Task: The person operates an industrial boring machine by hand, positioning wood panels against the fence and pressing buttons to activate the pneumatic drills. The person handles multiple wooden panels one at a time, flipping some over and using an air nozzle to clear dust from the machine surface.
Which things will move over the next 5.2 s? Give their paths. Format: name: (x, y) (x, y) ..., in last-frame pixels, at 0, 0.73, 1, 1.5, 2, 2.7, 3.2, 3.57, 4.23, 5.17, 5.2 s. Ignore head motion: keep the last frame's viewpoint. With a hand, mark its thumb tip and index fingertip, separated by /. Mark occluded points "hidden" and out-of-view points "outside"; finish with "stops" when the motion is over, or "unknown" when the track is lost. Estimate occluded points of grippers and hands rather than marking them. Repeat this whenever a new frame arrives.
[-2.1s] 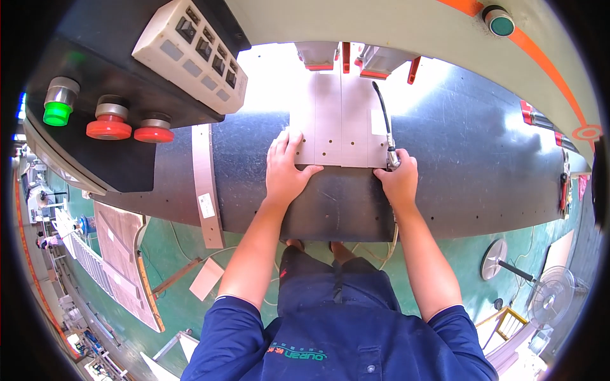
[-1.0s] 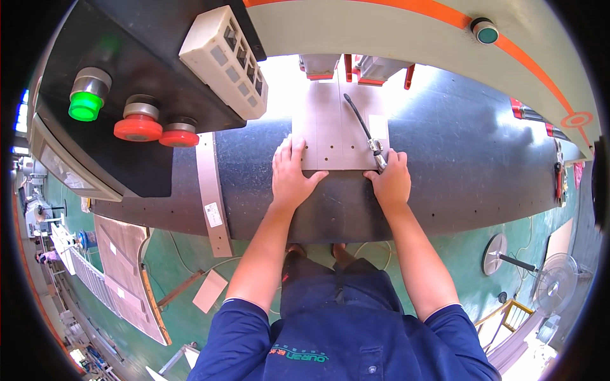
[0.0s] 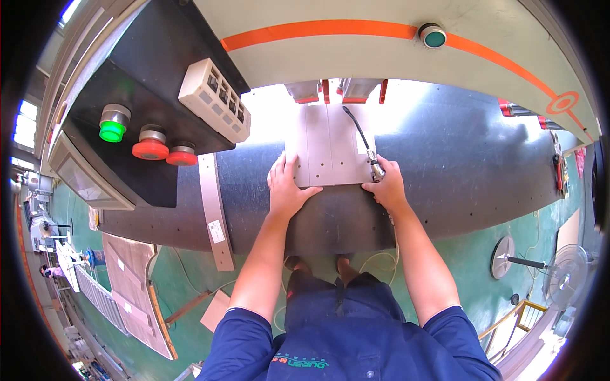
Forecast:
air blow gun with black nozzle: (375, 165) (384, 133) (384, 133) (389, 139) (394, 140) (412, 211) (412, 213) (429, 197) (429, 176) (397, 238) (398, 238)
left hand: (317, 189)/(295, 155) (302, 156)/(284, 132) (302, 155)/(283, 131) (308, 160)/(291, 138) (306, 157)/(288, 136) unknown
right hand: (364, 187)/(376, 160) (370, 147)/(374, 134) (372, 147)/(375, 136) (376, 151)/(379, 137) (383, 152)/(385, 138) (398, 214)/(398, 214) (400, 217)/(404, 216) (416, 198)/(416, 200) (419, 182)/(414, 193) (387, 248)/(388, 253) (388, 249)/(389, 253)

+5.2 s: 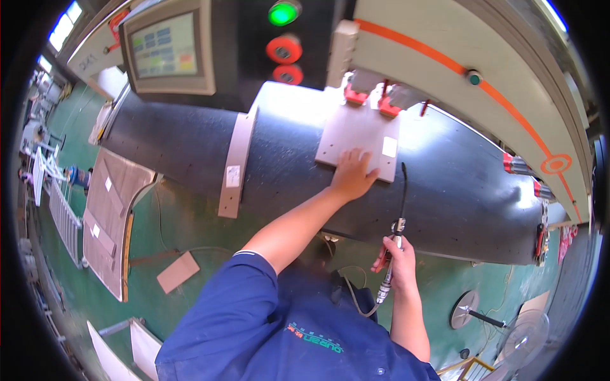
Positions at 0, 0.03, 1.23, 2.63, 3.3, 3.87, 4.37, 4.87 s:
air blow gun with black nozzle: (397, 231) (398, 232) (249, 195) (224, 190) (241, 215) (268, 249) (284, 257) (272, 247)
drilled wood strip with label: (235, 162) (235, 162) (235, 162) (235, 162) (235, 162) (241, 162) (239, 157) (237, 149)
drilled wood strip with label: hidden hidden hidden (186, 87) (192, 142) (198, 144) stops
left hand: (373, 172)/(367, 154) (375, 176)/(369, 160) (204, 187)/(221, 191) (197, 90)/(200, 86) (206, 176)/(208, 159) (257, 165)/(247, 141) (246, 166)/(234, 141) (227, 173)/(220, 157)
right hand: (387, 237)/(385, 244) (387, 239)/(386, 244) (248, 214)/(255, 221) (215, 198)/(213, 209) (230, 226)/(231, 235) (256, 259)/(256, 266) (273, 268)/(274, 275) (264, 260)/(266, 266)

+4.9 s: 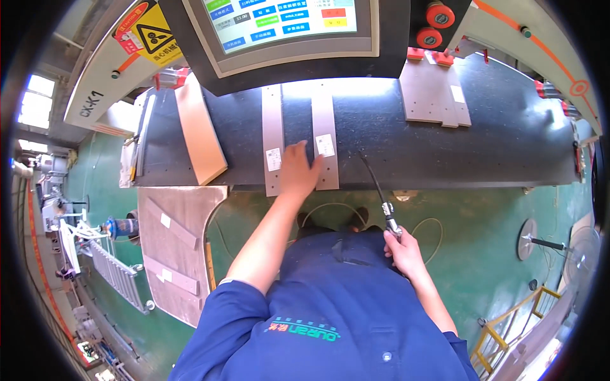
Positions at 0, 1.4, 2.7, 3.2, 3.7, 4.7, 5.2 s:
air blow gun with black nozzle: (390, 218) (392, 199) (375, 189) (414, 194) (429, 202) (438, 207) (438, 221)
drilled wood strip with label: (412, 90) (412, 90) (412, 90) (412, 90) (414, 94) (397, 149) (400, 153)
left hand: (319, 158)/(304, 143) (322, 188)/(322, 173) (382, 195)/(388, 201) (399, 192)/(399, 193) (415, 138)/(411, 114) (409, 108)/(395, 84) (409, 107)/(394, 86)
right hand: (387, 233)/(388, 239) (387, 215)/(386, 223) (383, 213)/(385, 195) (410, 206)/(409, 207) (423, 212)/(423, 214) (430, 217)/(432, 219) (429, 228)/(431, 230)

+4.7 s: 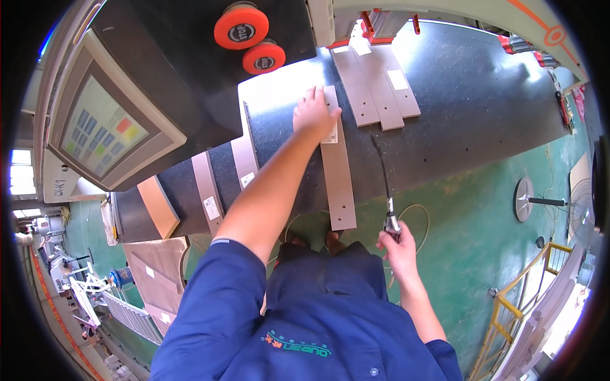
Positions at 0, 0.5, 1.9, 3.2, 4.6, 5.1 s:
air blow gun with black nozzle: (391, 219) (396, 232) (394, 227) (413, 227) (429, 194) (426, 118)
drilled wood strip with label: (336, 160) (342, 163) (362, 171) (406, 205) (333, 137) (333, 137)
drilled wood strip with label: (355, 88) (355, 88) (355, 88) (355, 88) (356, 87) (369, 130)
drilled wood strip with label: (379, 90) (379, 90) (379, 90) (379, 90) (380, 93) (394, 129)
left hand: (339, 111)/(318, 89) (340, 110)/(320, 90) (351, 155)/(325, 117) (402, 211)/(389, 189) (385, 111)/(370, 82) (398, 180)/(391, 149)
right hand: (383, 232)/(386, 233) (385, 242)/(389, 243) (381, 238)/(389, 225) (396, 236)/(406, 219) (416, 202)/(418, 202) (416, 134)/(430, 131)

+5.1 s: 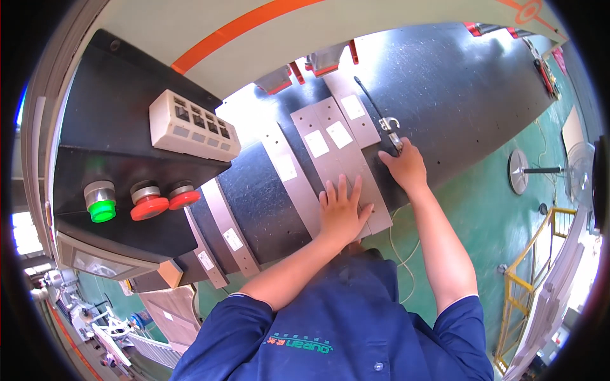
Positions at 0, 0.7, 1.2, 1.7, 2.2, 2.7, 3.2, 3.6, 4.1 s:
air blow gun with black nozzle: (392, 134) (398, 161) (411, 187) (410, 200) (413, 223) (416, 247) (417, 241) (411, 217) (409, 216)
drilled wood strip with label: (329, 170) (330, 172) (330, 172) (335, 174) (342, 176) stops
drilled wood strip with label: (354, 164) (354, 163) (353, 165) (356, 174) (375, 187) (375, 187) (375, 187) (375, 187) (372, 176)
drilled wood strip with label: (354, 109) (365, 135) (373, 153) (379, 167) (406, 176) (438, 244) (424, 208) (405, 191) (407, 169)
left hand: (370, 206)/(357, 178) (376, 210)/(360, 177) (352, 207)/(334, 181) (359, 206)/(334, 184) (371, 195)/(346, 168) (422, 240)/(425, 208) (372, 186)/(353, 161) (370, 158)/(355, 130) (361, 120)/(354, 106)
right hand: (383, 155)/(398, 147) (392, 185)/(405, 176) (401, 207)/(414, 197) (399, 219)/(402, 200) (399, 238)/(403, 221) (400, 256)/(407, 242) (402, 258)/(406, 242) (399, 237)/(400, 220) (396, 231)/(398, 217)

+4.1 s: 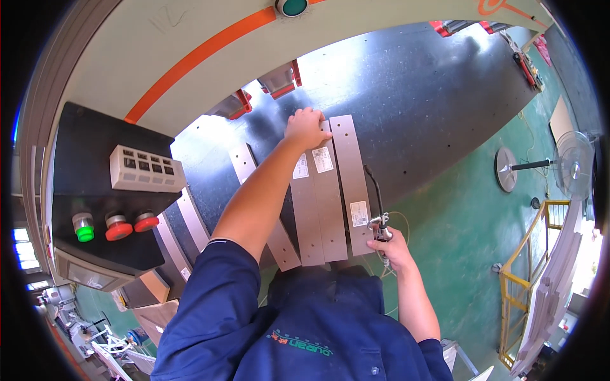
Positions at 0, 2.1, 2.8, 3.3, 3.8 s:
air blow gun with black nozzle: (381, 227) (362, 270) (361, 267) (379, 258) (377, 260)
drilled wood strip with label: (329, 191) (330, 214) (319, 203) (352, 307) (350, 336)
left hand: (327, 135)/(320, 121) (346, 209)/(309, 159) (319, 164)/(296, 119) (340, 323)/(326, 312) (329, 373)/(323, 379)
right hand: (367, 243)/(370, 228) (347, 275)/(355, 263) (345, 274)/(353, 268) (359, 271)/(363, 261) (360, 266)/(363, 258)

